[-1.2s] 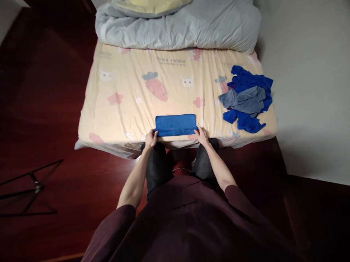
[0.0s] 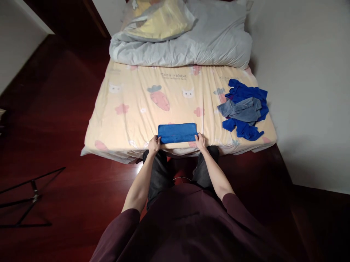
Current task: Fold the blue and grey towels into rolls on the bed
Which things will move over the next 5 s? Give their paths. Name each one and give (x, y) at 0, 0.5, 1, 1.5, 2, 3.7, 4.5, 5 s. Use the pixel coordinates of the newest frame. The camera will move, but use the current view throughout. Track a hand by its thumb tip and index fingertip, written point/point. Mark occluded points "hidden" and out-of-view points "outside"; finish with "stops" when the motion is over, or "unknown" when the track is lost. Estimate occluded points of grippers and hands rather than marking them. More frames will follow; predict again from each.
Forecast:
teal-blue towel: (177, 133) (178, 133) (177, 132) (177, 136) (178, 138) (180, 137) (126, 116) (107, 119)
left hand: (160, 137)/(160, 138) (163, 139)/(164, 135) (163, 140)/(167, 134) (161, 140)/(160, 136) (160, 137)/(160, 138) (166, 134)/(169, 136) (106, 112)/(106, 109) (89, 112)/(89, 108)
right hand: (195, 135)/(195, 136) (196, 135)/(196, 134) (193, 139)/(188, 134) (193, 138)/(193, 135) (194, 135)/(194, 138) (190, 139)/(186, 135) (122, 133)/(124, 121) unknown

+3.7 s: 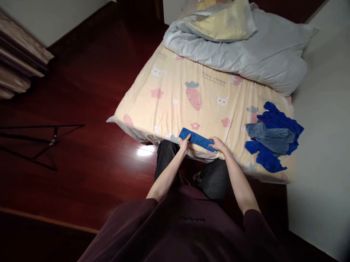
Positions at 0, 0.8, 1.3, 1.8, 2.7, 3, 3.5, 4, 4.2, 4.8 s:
teal-blue towel: (198, 140) (160, 102) (144, 99) (148, 102) (147, 102) (148, 98) stops
left hand: (191, 134)/(191, 136) (155, 96)/(155, 92) (141, 91)/(141, 86) (143, 90)/(142, 86) (143, 93)/(143, 87) (126, 113)/(106, 97) (157, 167)/(156, 160) (160, 159)/(161, 151) (160, 170)/(158, 159) (165, 171)/(162, 163)
right hand: (209, 145)/(207, 141) (153, 118)/(158, 107) unknown

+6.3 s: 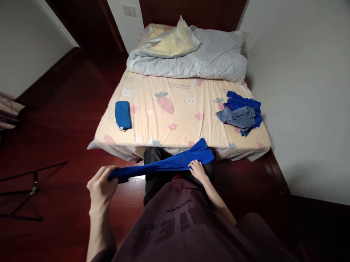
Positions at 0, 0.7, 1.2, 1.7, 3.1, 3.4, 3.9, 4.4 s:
long royal-blue towel: (167, 164) (154, 173) (144, 161) (164, 150) (177, 120) (177, 123) (178, 126) (180, 119)
left hand: (112, 176)/(120, 169) (104, 176)/(103, 173) (77, 154)/(77, 165) (84, 145)/(84, 144) (135, 133)/(137, 133) (139, 139)/(142, 139) (138, 141)/(142, 141) (167, 131)/(167, 124)
right hand: (191, 169)/(188, 167) (201, 166)/(199, 163) (215, 147)/(211, 146) (239, 145)/(236, 144) (218, 134)/(217, 134) (218, 140)/(215, 139) (217, 144)/(214, 142) (168, 130)/(167, 124)

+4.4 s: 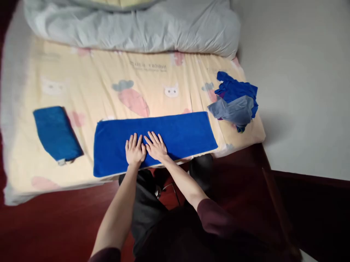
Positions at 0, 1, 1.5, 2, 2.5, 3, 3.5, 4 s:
left hand: (145, 146)/(143, 135) (147, 145)/(143, 135) (146, 145)/(142, 136) (152, 143)/(148, 133) (116, 129)/(106, 122) (135, 144)/(131, 133) stops
right hand: (147, 146)/(143, 136) (200, 135)/(201, 127) (200, 135)/(200, 127) (200, 136)/(200, 127) (200, 135)/(200, 127) (200, 135)/(201, 128) (142, 142)/(139, 135) (200, 119)/(200, 113)

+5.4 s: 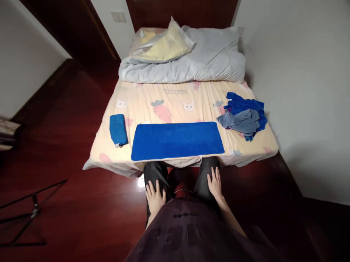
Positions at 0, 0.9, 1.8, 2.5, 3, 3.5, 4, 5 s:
long royal-blue towel: (177, 140) (177, 140) (177, 140) (176, 139) (176, 139) (177, 137) (167, 137) (168, 140)
left hand: (161, 188)/(157, 178) (184, 189)/(186, 187) (183, 156)/(182, 158) (183, 157)/(183, 156) (182, 158)/(183, 157) (181, 156)/(181, 158) (142, 135)/(143, 136) (115, 116)/(113, 112)
right hand: (209, 173)/(212, 166) (201, 157)/(199, 157) (178, 124)/(178, 124) (177, 125)/(178, 125) (177, 122)/(176, 120) (179, 117)/(177, 115) (187, 99)/(189, 100) (217, 118)/(217, 107)

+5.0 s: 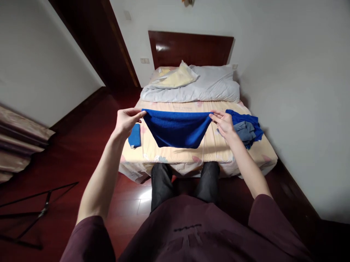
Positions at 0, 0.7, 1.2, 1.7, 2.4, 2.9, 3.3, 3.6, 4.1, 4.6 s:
long royal-blue towel: (177, 128) (181, 124) (182, 137) (183, 143) (183, 146) (183, 146) (183, 147) stops
left hand: (147, 112)/(144, 112) (161, 108)/(159, 109) (165, 149)/(164, 149) (166, 155)/(165, 157) (166, 160)/(164, 159) (167, 161)/(164, 161) (167, 161)/(164, 161) (168, 145)/(165, 148) (169, 133)/(169, 133) (168, 130)/(169, 131)
right hand: (209, 116)/(210, 112) (202, 110)/(205, 110) (200, 150)/(201, 149) (197, 153)/(200, 154) (198, 159)/(202, 159) (198, 161)/(201, 160) (199, 160)/(202, 161) (196, 148)/(198, 149) (193, 133)/(194, 133) (195, 131)/(195, 132)

